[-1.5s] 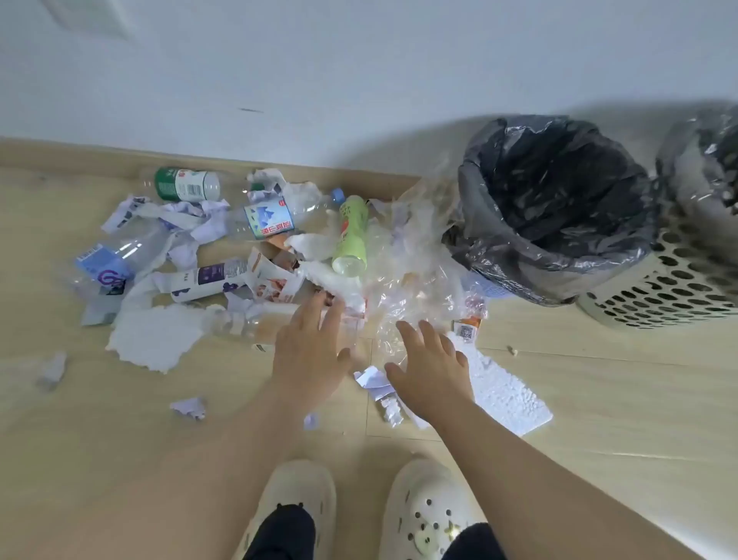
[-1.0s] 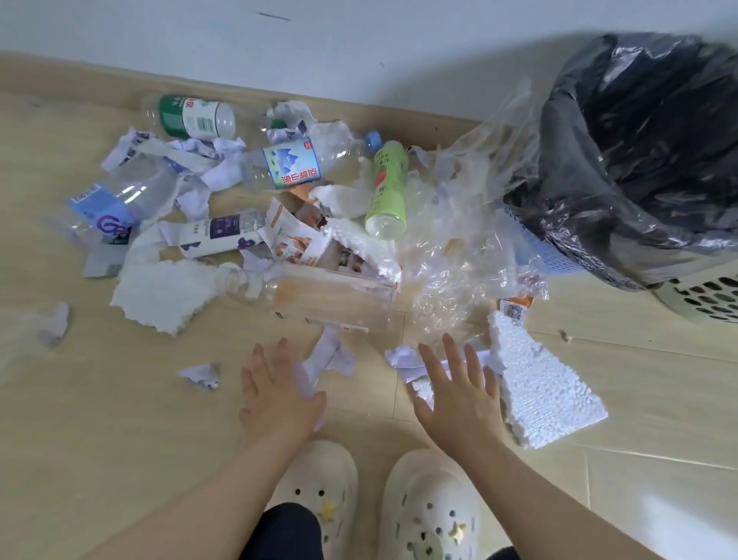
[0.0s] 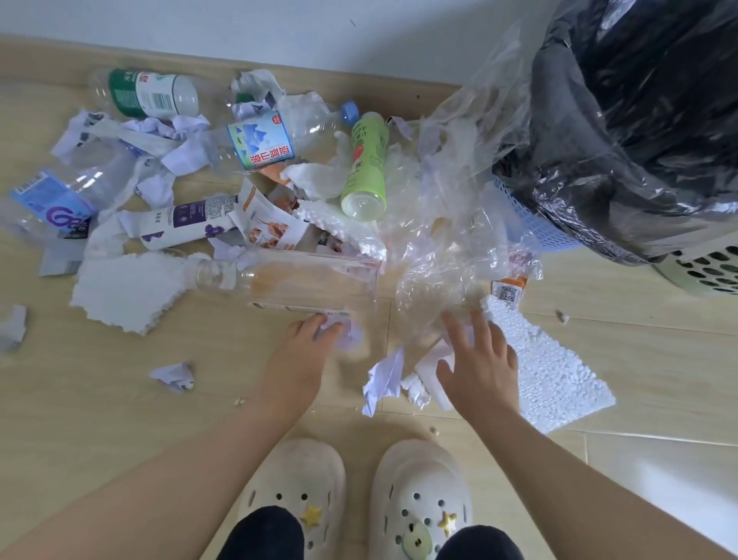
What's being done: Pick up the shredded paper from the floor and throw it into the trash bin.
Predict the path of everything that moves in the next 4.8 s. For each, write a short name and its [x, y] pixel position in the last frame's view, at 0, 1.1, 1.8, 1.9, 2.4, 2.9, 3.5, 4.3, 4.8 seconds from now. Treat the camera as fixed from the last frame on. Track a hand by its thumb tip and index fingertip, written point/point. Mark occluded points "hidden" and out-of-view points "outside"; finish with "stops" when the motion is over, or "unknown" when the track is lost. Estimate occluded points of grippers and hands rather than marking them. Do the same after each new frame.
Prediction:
pale purple paper scrap: [339, 330] [359, 330] [416, 312] hidden hidden hidden hidden hidden hidden
crumpled pale purple paper strip: [383, 380] [403, 368] [437, 274] [457, 236] [734, 56] [640, 123] hidden hidden hidden
small crumpled paper scrap: [173, 376] [173, 376] [173, 376] [173, 376] [173, 376] [173, 376] [173, 376] [197, 375] [258, 387]
small white foam scrap: [416, 391] [416, 391] [416, 391] [416, 391] [416, 391] [416, 391] [416, 391] [396, 381] [384, 375]
left hand: [293, 361]/[340, 324] [327, 355]/[356, 340] [421, 227]/[428, 229] [425, 217]/[414, 209] outside/[675, 48] [515, 130]/[543, 118] [393, 355]/[404, 358] [195, 377]/[195, 351] [269, 397]/[265, 357]
right hand: [446, 358]/[444, 307] [400, 377]/[402, 359] [429, 250]/[428, 248] [433, 229]/[433, 217] [660, 17]/[660, 30] [654, 89]/[690, 52] [438, 403]/[440, 352] [420, 404]/[391, 362] [388, 394]/[380, 353]

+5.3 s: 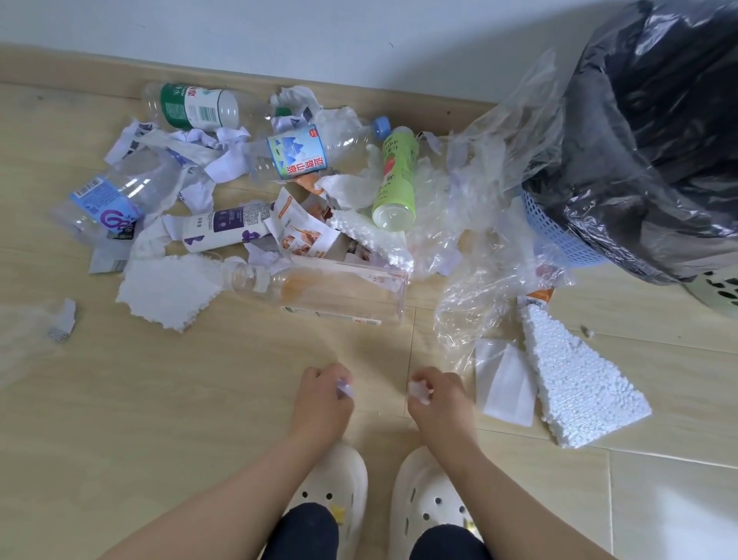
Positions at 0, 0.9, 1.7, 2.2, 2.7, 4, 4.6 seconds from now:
white folded paper sheet: [505, 381] [494, 366] [421, 355] [444, 360] [479, 331] [583, 138] [726, 155]
triangular white foam slab: [579, 383] [579, 383] [579, 383] [552, 401] [593, 360] [658, 159] [624, 145]
left hand: [340, 393]/[353, 386] [429, 368]/[428, 353] [430, 316]/[429, 327] [433, 322]/[435, 327] [466, 284]/[463, 282] [569, 71]/[566, 82] [701, 69]/[692, 91]
right hand: [417, 392]/[407, 372] [476, 386]/[474, 333] [472, 337]/[457, 324] [509, 364]/[552, 330] [578, 314]/[639, 266] [675, 111]/outside outside

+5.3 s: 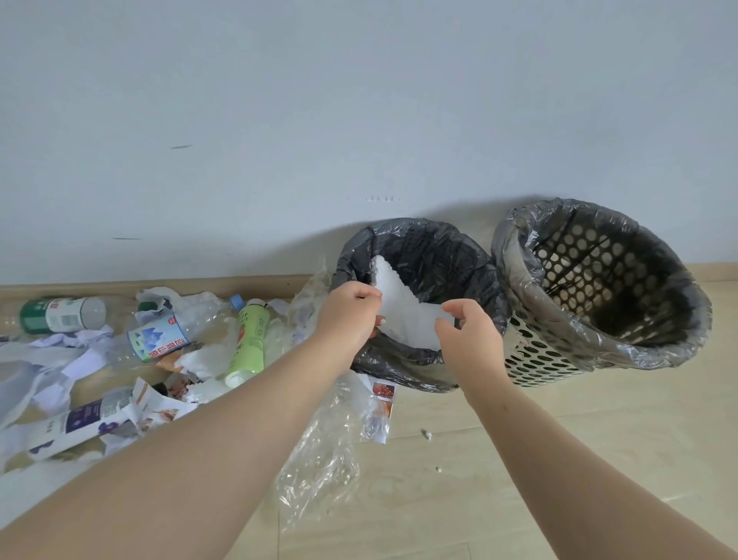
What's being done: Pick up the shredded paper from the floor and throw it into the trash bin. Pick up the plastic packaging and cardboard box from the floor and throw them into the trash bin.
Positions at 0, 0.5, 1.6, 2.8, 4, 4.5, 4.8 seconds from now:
crumpled clear plastic bag: [323, 453] [323, 453] [317, 430] [337, 411] [325, 434] [336, 425] [339, 427]
white and orange cardboard box: [159, 408] [159, 408] [159, 408] [159, 408] [179, 399] [231, 409] [253, 407]
jagged white foam piece: [208, 391] [208, 391] [208, 391] [208, 391] [208, 391] [241, 426] [258, 443]
left hand: [369, 298]/[383, 292] [343, 337]/[359, 331] [304, 441]/[305, 416] [217, 391]/[221, 363] [189, 439]/[201, 390] [252, 383]/[236, 384] [263, 431]/[260, 414]
right hand: [444, 320]/[442, 300] [428, 361]/[424, 338] [340, 447]/[351, 399] [332, 439]/[333, 418] [316, 464]/[318, 436] [328, 449]/[335, 420] [327, 452]/[333, 423]

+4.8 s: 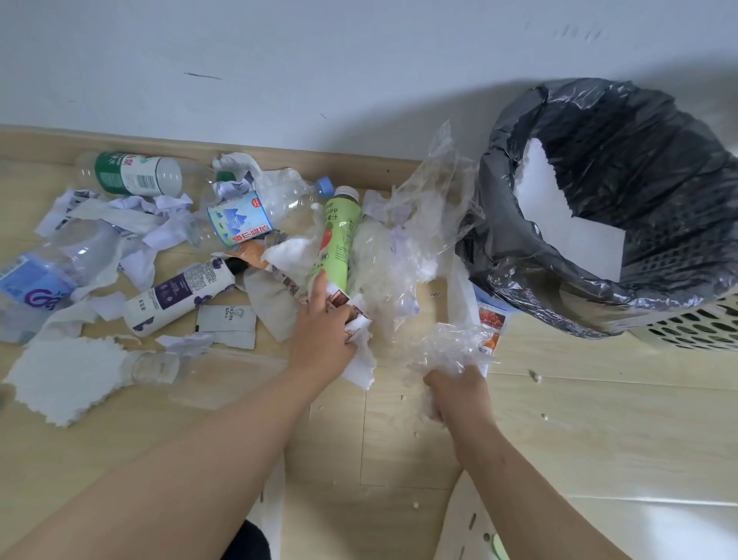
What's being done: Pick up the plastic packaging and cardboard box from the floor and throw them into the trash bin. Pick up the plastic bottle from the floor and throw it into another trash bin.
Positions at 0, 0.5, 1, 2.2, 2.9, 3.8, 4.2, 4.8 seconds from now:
crumpled clear plastic bag: [450, 356] [458, 344] [455, 343] [570, 232] [582, 225] [596, 217] stops
white and orange cardboard box: [344, 312] [350, 313] [383, 324] hidden hidden [547, 236] stops
jagged white foam piece: [360, 358] [402, 335] [438, 387] [576, 264] [577, 262] hidden hidden hidden
green bottle with white cap: [336, 242] [336, 242] [336, 242] [336, 242] [336, 242] [336, 242] [339, 241] [342, 268]
left hand: [353, 339]/[348, 320] [373, 310]/[353, 267] [407, 307]/[398, 277] [537, 208]/[535, 181] [560, 193]/[560, 194] [329, 290]/[325, 271] [345, 290]/[323, 276] [323, 297]/[331, 299]
right hand: [431, 379]/[438, 348] [431, 353]/[432, 348] [428, 364]/[430, 355] [604, 251]/[597, 239] [572, 253]/[555, 245] [376, 314]/[357, 300] [376, 322]/[366, 315] [358, 287]/[354, 294]

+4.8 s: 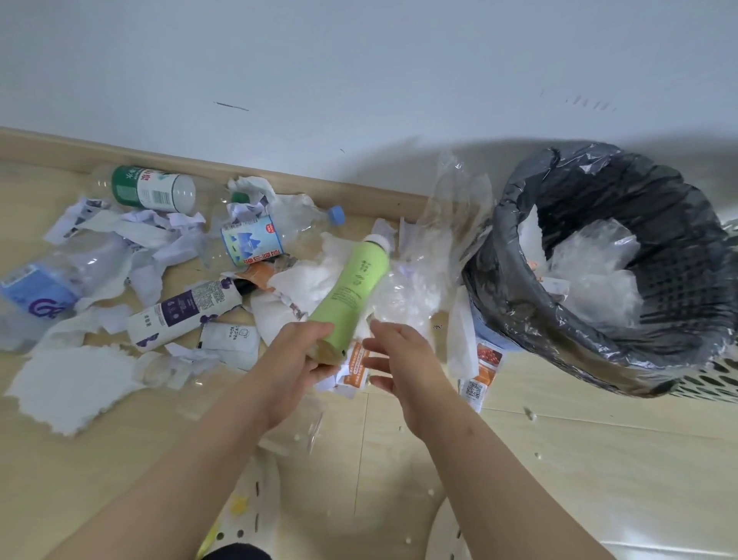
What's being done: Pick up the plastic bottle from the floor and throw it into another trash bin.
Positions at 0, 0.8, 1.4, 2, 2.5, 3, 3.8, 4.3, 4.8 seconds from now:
green bottle with white cap: [352, 298] [380, 376] [392, 376] [405, 379] [403, 379] [396, 425] hidden outside outside
large clear square bottle: [231, 398] [243, 406] [296, 424] [311, 389] [320, 349] [335, 381] hidden outside outside
left hand: [334, 328]/[340, 329] [234, 361]/[211, 339] [313, 361]/[259, 317] [330, 343]/[270, 271] [353, 331]/[316, 280] [366, 361]/[331, 319] unknown
right hand: [370, 322]/[365, 327] [344, 383]/[361, 365] [359, 378]/[379, 364] [367, 377]/[396, 359] [371, 378]/[409, 345] [403, 402]/[433, 390] unknown

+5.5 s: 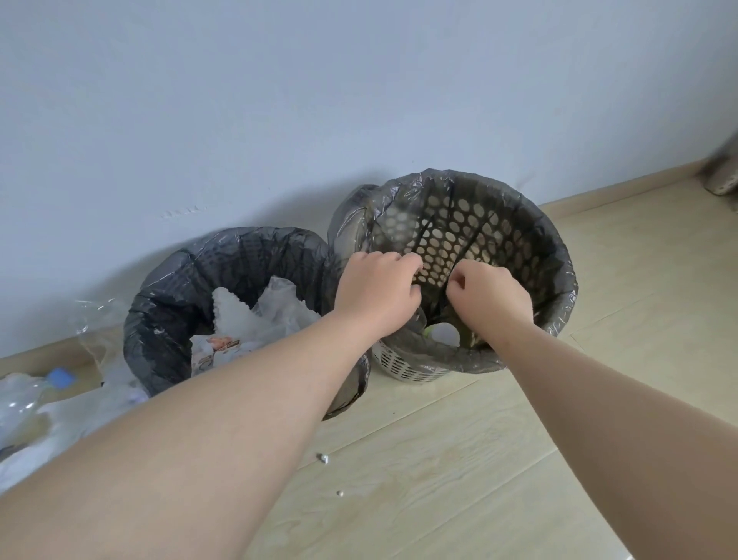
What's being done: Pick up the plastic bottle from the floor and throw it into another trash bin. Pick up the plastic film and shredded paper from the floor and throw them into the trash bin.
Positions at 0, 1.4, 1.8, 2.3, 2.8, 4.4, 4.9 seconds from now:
white perforated bin with liner: [454, 272] [417, 409] [430, 416] stops
translucent plastic film: [106, 346] [106, 346] [106, 346] [106, 346] [93, 417] [20, 464] outside
left hand: [414, 272]/[418, 260] outside outside outside/[9, 538] [12, 528]/[9, 496] outside outside
right hand: [457, 274]/[451, 282] outside outside [95, 545]/[111, 512] [55, 477]/[91, 396] [63, 435]/[67, 432] outside

